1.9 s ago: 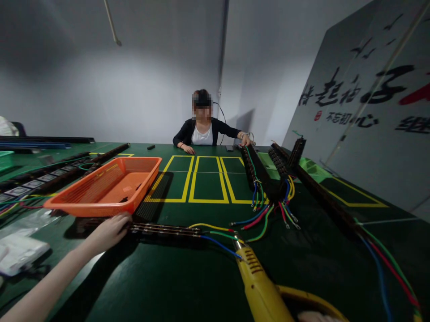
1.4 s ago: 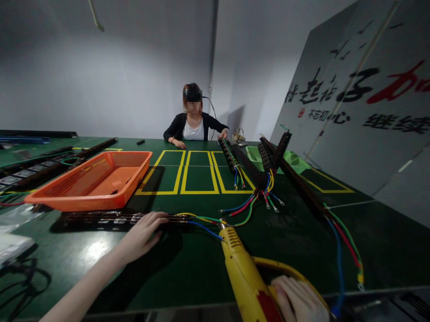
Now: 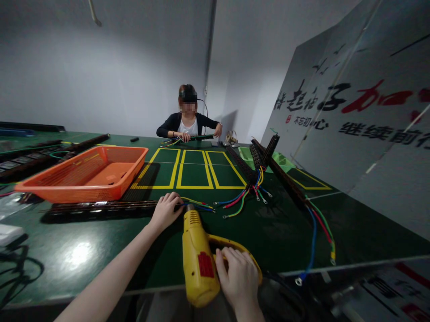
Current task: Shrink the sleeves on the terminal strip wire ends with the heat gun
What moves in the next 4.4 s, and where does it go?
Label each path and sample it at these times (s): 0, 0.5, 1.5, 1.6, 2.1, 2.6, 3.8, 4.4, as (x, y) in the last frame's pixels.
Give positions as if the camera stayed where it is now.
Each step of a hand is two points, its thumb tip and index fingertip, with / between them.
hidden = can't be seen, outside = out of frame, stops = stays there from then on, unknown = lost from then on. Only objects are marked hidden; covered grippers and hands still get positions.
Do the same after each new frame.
yellow heat gun: (200, 253) (196, 244) (209, 248) (215, 248) (214, 247) (183, 248) (211, 248) (182, 248)
right hand: (220, 250)/(220, 263) (182, 294)/(202, 225) (197, 298)/(212, 231) (205, 294)/(218, 230) (215, 282)/(218, 233) (196, 263)/(187, 234) (198, 296)/(216, 233) (177, 291)/(188, 232)

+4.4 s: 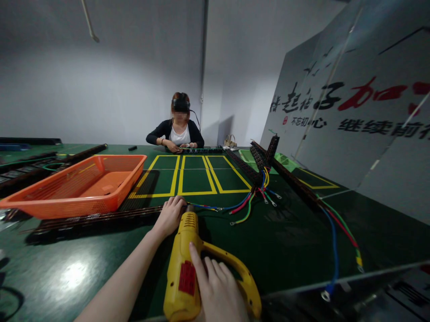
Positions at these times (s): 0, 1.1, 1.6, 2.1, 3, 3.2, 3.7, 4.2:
yellow heat gun: (187, 264) (220, 258) (205, 258) (185, 261) (219, 260) (219, 260) (199, 260) (189, 267)
right hand: (184, 319)/(193, 244) (211, 317)/(226, 241) (190, 320)/(213, 241) outside/(191, 241) outside/(224, 239) outside/(226, 241) outside/(205, 242) outside/(194, 248)

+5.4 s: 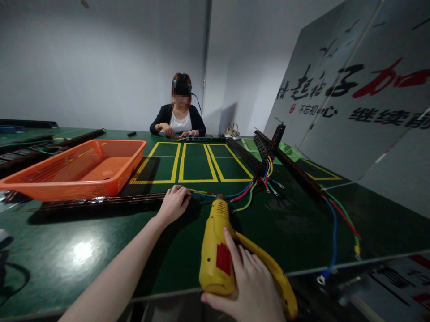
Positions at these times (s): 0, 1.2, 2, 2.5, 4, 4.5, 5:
yellow heat gun: (220, 245) (193, 247) (219, 246) (192, 245) (209, 247) (185, 248) (207, 247)
right hand: (207, 298)/(227, 229) (178, 321)/(198, 230) (207, 298)/(227, 229) (176, 311)/(201, 228) (192, 307)/(217, 231) outside/(193, 231) (189, 314)/(214, 232)

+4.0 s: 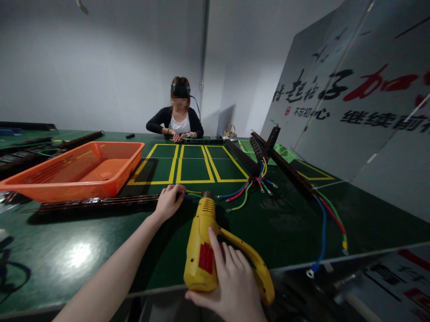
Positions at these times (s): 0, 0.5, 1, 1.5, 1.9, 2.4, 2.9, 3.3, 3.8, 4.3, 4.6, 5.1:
yellow heat gun: (204, 243) (182, 244) (202, 244) (214, 242) (197, 239) (180, 239) (206, 236) (207, 236) (183, 236) (191, 234) (205, 231) (204, 231)
right hand: (188, 300)/(212, 228) (160, 315)/(189, 229) (185, 306)/(209, 229) (198, 290)/(222, 229) (179, 293)/(205, 225) (161, 302)/(189, 224) (193, 285)/(213, 223) (196, 282)/(215, 223) (169, 289)/(193, 221) (176, 288)/(199, 220) (192, 279)/(213, 218) (189, 274)/(213, 219)

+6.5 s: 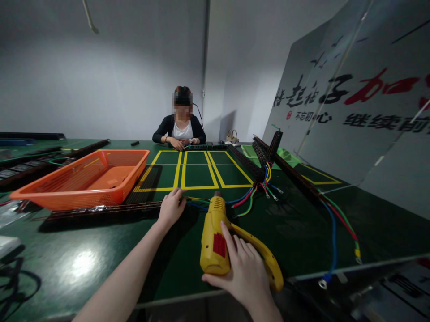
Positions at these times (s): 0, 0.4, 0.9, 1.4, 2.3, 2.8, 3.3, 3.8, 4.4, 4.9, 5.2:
yellow heat gun: (217, 234) (213, 236) (210, 237) (177, 243) (195, 243) (214, 236) (197, 241) (172, 249) (176, 249) (185, 249) (196, 248)
left hand: (185, 197)/(188, 194) (183, 198)/(184, 199) (180, 193)/(179, 196) (177, 190)/(180, 195) (176, 188)/(181, 195) (176, 188)/(182, 196) (176, 188)/(181, 196) (174, 187)/(180, 195) (174, 188)/(179, 196) stops
right hand: (205, 277)/(225, 221) (201, 280)/(222, 223) (196, 284)/(218, 225) (158, 305)/(186, 229) (181, 307)/(201, 228) (207, 281)/(224, 223) (184, 295)/(206, 227) (150, 318)/(180, 233) outside/(183, 233) (171, 321)/(191, 232) (182, 320)/(201, 232)

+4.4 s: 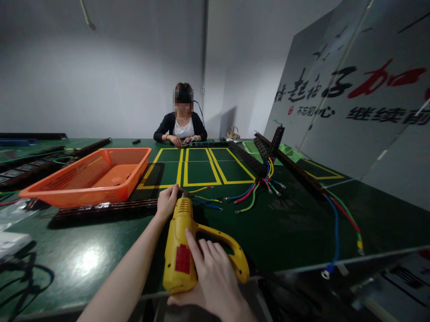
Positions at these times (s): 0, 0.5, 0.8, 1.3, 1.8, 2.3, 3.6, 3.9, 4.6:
yellow heat gun: (183, 242) (192, 243) (202, 242) (215, 235) (213, 231) (184, 243) (230, 221) (231, 222) (231, 227)
black terminal strip with colored wires: (126, 207) (127, 206) (126, 206) (127, 206) (128, 207) (129, 207) (128, 208) (124, 204) (205, 231)
left hand: (178, 185)/(182, 193) (180, 186)/(183, 194) (181, 187)/(183, 194) (182, 187)/(183, 195) (181, 185)/(184, 194) (180, 185)/(183, 193) (187, 205)/(187, 195) (183, 196)/(184, 185) (262, 272)/(264, 231)
right hand: (167, 312)/(188, 228) (180, 310)/(196, 227) (190, 309)/(205, 227) (206, 289)/(221, 220) (201, 281)/(218, 220) (167, 311)/(189, 229) (219, 257)/(234, 211) (219, 257)/(234, 213) (284, 268)/(247, 265)

